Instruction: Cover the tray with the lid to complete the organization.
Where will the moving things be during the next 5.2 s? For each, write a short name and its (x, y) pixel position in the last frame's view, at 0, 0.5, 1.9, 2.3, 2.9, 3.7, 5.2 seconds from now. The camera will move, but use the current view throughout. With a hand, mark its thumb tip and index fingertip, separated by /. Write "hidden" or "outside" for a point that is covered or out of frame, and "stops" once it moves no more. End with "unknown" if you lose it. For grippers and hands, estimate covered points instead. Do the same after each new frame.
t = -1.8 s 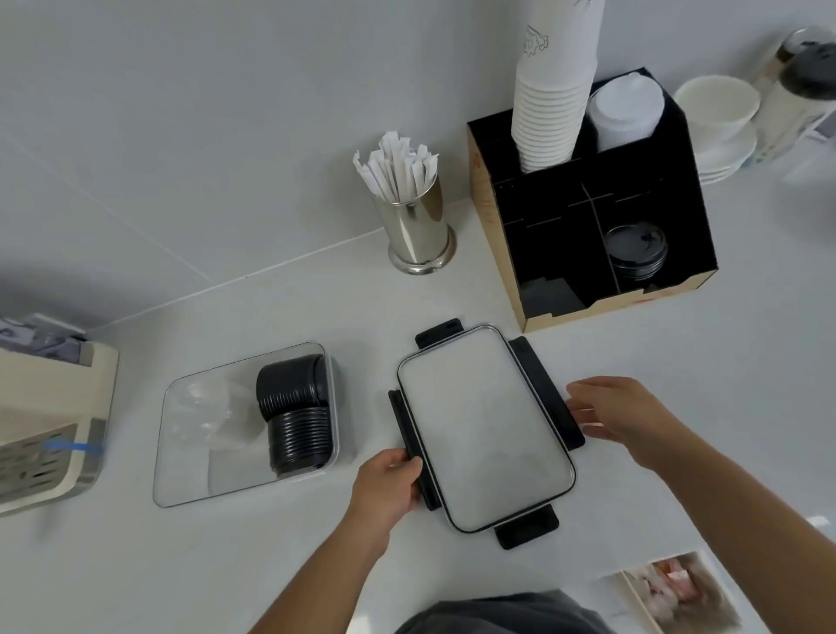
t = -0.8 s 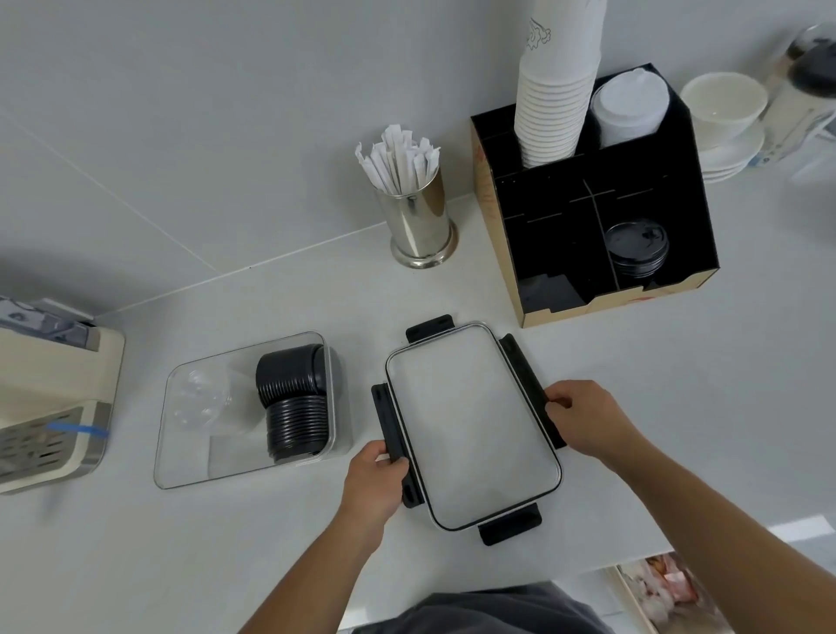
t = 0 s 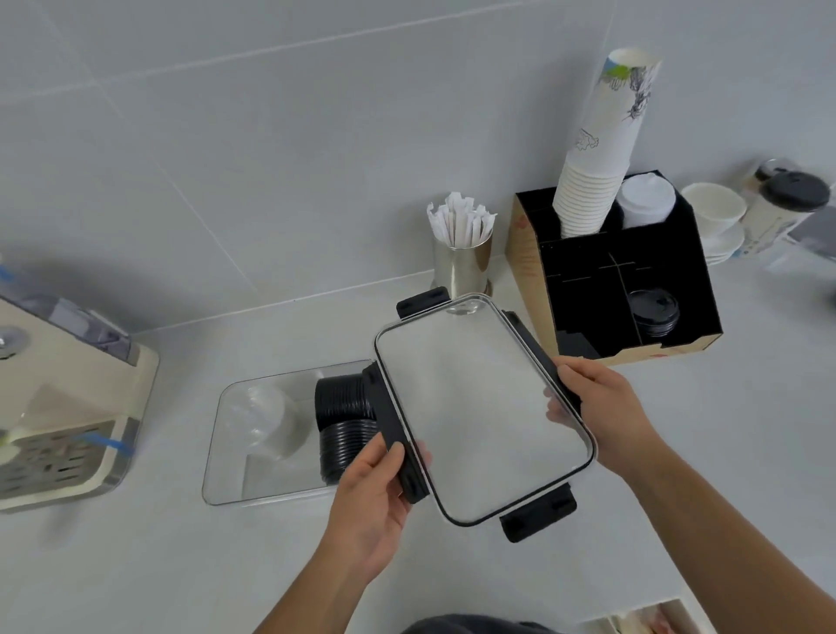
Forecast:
clear lid with black latches: (483, 409) (384, 389) (328, 334) (295, 332) (292, 344) (251, 377) (290, 428)
left hand: (403, 447)/(413, 429) (304, 412)/(323, 393) (182, 286)/(220, 319) (206, 326)/(215, 330) (184, 366)/(169, 321) (150, 403)/(125, 356) (210, 437)/(201, 414)
right hand: (561, 369)/(543, 364) (437, 372)/(433, 366) (356, 308)/(326, 271) (333, 350)/(292, 331) (375, 286)/(368, 253) (356, 345)/(368, 335) (379, 414)/(382, 396)

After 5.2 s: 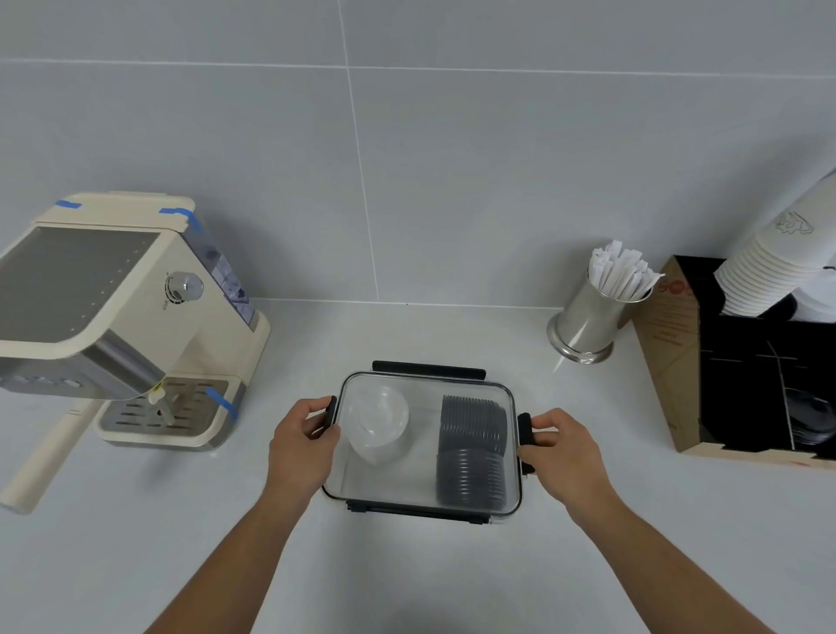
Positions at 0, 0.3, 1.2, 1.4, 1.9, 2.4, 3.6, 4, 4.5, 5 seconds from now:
left hand: (339, 428)/(335, 403) (340, 427)/(336, 404) (340, 426)/(318, 397) (337, 428)/(312, 403) (335, 427)/(320, 404) (332, 429)/(329, 426) (403, 519)/(405, 460) (394, 526)/(403, 469) (397, 516)/(404, 461) (400, 519)/(405, 462)
right hand: (520, 453)/(526, 435) (517, 450)/(528, 435) (514, 456)/(528, 442) (513, 454)/(541, 427) (517, 447)/(527, 435) (517, 451)/(509, 450) (477, 406)/(472, 386) (463, 389)/(458, 369) (458, 381)/(451, 377) (459, 381)/(454, 377)

